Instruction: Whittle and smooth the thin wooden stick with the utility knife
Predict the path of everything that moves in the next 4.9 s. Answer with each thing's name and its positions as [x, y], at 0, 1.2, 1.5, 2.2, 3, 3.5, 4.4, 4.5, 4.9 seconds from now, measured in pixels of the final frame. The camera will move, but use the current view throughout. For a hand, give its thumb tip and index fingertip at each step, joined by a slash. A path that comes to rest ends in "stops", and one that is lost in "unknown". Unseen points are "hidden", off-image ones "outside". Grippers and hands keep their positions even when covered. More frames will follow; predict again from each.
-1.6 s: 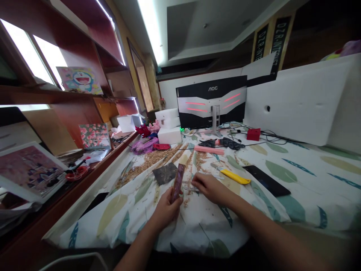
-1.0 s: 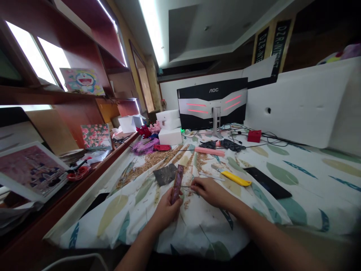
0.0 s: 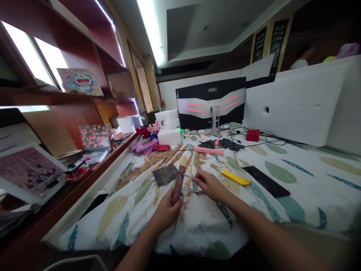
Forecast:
flat reddish-brown wooden stick: [178, 186] [177, 186] [174, 185] [174, 190] stops
thin needle file with red handle: [197, 178] [193, 183] [193, 176] [189, 196] [194, 176] [190, 190] [191, 188] [192, 180] [190, 189]
left hand: [183, 200]/[181, 196] [183, 201]/[180, 197] [182, 198]/[179, 195] [172, 188]/[180, 192] [169, 186]/[180, 191] stops
right hand: [193, 183]/[197, 187] [190, 186]/[194, 191] [193, 177]/[194, 182] [190, 198]/[191, 203] [194, 180]/[194, 185] [191, 189]/[192, 193] [191, 188]/[191, 194] [192, 181]/[192, 187] [190, 191]/[190, 196]

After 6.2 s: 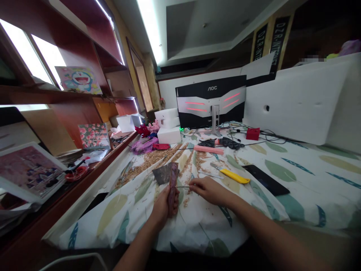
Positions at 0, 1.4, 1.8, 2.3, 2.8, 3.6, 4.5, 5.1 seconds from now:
thin needle file with red handle: [190, 187] [187, 203] [193, 175] [192, 178] [187, 203] [192, 179] [197, 167] [186, 206]
right hand: [191, 187]/[191, 192] [188, 204]/[187, 208] [195, 176]/[194, 181] [193, 179]/[193, 183] [189, 204]/[188, 209] [192, 181]/[192, 186] [199, 170]/[198, 173] [189, 206]/[188, 211]

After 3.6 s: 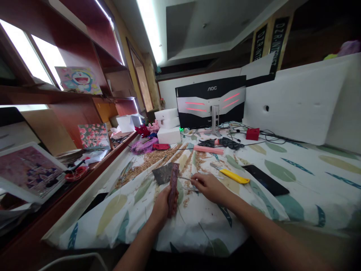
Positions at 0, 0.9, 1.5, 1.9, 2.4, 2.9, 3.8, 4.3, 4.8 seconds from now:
thin needle file with red handle: [192, 179] [197, 167] [186, 205] [190, 184] [190, 190] [190, 189] [186, 210] [196, 169] [186, 212]
right hand: [192, 181]/[192, 185] [199, 170]/[198, 173] [189, 206]/[188, 211] [191, 184]/[192, 190] [191, 192]/[191, 197] [191, 190]/[192, 196] [189, 211]/[190, 216] [198, 172]/[197, 173] [191, 213]/[192, 216]

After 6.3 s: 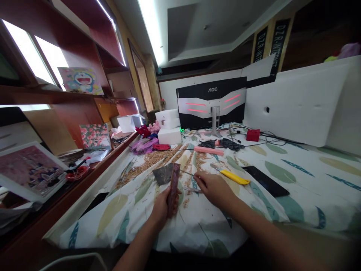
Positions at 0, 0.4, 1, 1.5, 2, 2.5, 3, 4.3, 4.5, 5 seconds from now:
thin needle file with red handle: [194, 175] [186, 209] [194, 175] [186, 206] [196, 172] [183, 218] [198, 169] [211, 180] stops
yellow utility knife: [232, 176] [232, 176] [232, 176] [232, 176] [232, 176] [232, 176] [232, 176] [230, 175] [228, 169] [193, 181]
left hand: [171, 185]/[179, 193] [171, 185]/[180, 192] [178, 191]/[174, 189] [172, 184]/[176, 186] [173, 186]/[177, 188] [169, 184]/[172, 185] [173, 186]/[176, 187] [171, 186]/[176, 187] [173, 188]/[176, 188] [173, 189]/[177, 190]
right hand: [196, 178]/[196, 181] [188, 210]/[191, 214] [197, 177]/[197, 179] [189, 208]/[192, 211] [198, 175]/[200, 178] [187, 218]/[190, 221] [200, 173]/[200, 176] [228, 176]/[227, 175] [227, 172]/[227, 173] [192, 185]/[189, 176]

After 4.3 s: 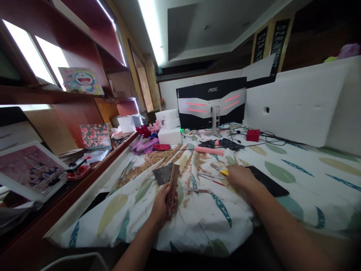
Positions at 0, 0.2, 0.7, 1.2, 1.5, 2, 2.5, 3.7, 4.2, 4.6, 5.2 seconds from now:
flat reddish-brown wooden stick: [172, 191] [173, 191] [172, 194] [173, 192] [173, 194] [174, 201] [170, 196] [173, 217] [177, 225] [168, 208] [161, 202]
yellow utility knife: [230, 175] [228, 169] [193, 181] [227, 149] [222, 157] [199, 176] [227, 149] [189, 179] [190, 155] [182, 181] [180, 159]
left hand: [171, 186]/[176, 187] [174, 188]/[176, 188] [173, 189]/[177, 190] [172, 191]/[175, 193] [176, 191]/[174, 191] [177, 193]/[176, 192] [171, 194]/[172, 195] [187, 206]/[173, 220] [190, 217]/[173, 231] [177, 201]/[167, 212] [170, 195]/[161, 206]
right hand: [228, 176]/[227, 175] [227, 172]/[227, 173] [193, 185]/[190, 176] [224, 154]/[224, 145] [218, 161]/[217, 152] [199, 179]/[194, 172] [227, 155]/[224, 149] [188, 179]/[188, 179] [188, 156]/[190, 157] [180, 185]/[182, 183] [178, 163]/[180, 161]

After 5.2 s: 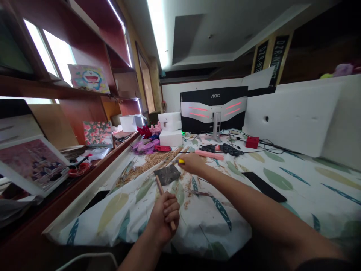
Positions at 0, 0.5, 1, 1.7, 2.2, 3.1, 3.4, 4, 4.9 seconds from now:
flat reddish-brown wooden stick: [165, 202] [170, 208] [180, 219] [171, 210] [169, 204] [180, 217] [152, 191] [182, 188] [182, 214]
yellow utility knife: [183, 161] [180, 178] [190, 154] [179, 178] [182, 174] [194, 154] [178, 185] [206, 164] [185, 169]
left hand: [174, 195]/[165, 206] [179, 201]/[169, 211] [190, 217]/[177, 227] [179, 202]/[168, 213] [179, 197]/[170, 207] [191, 213]/[182, 220] [154, 181]/[158, 183] [149, 182]/[174, 181] [197, 209]/[186, 218]
right hand: [181, 164]/[183, 163] [180, 179]/[179, 177] [186, 155]/[188, 154] [177, 179]/[177, 178] [180, 176]/[182, 175] [188, 156]/[188, 157] [167, 191]/[166, 190] [197, 170]/[195, 168] [187, 169]/[188, 169]

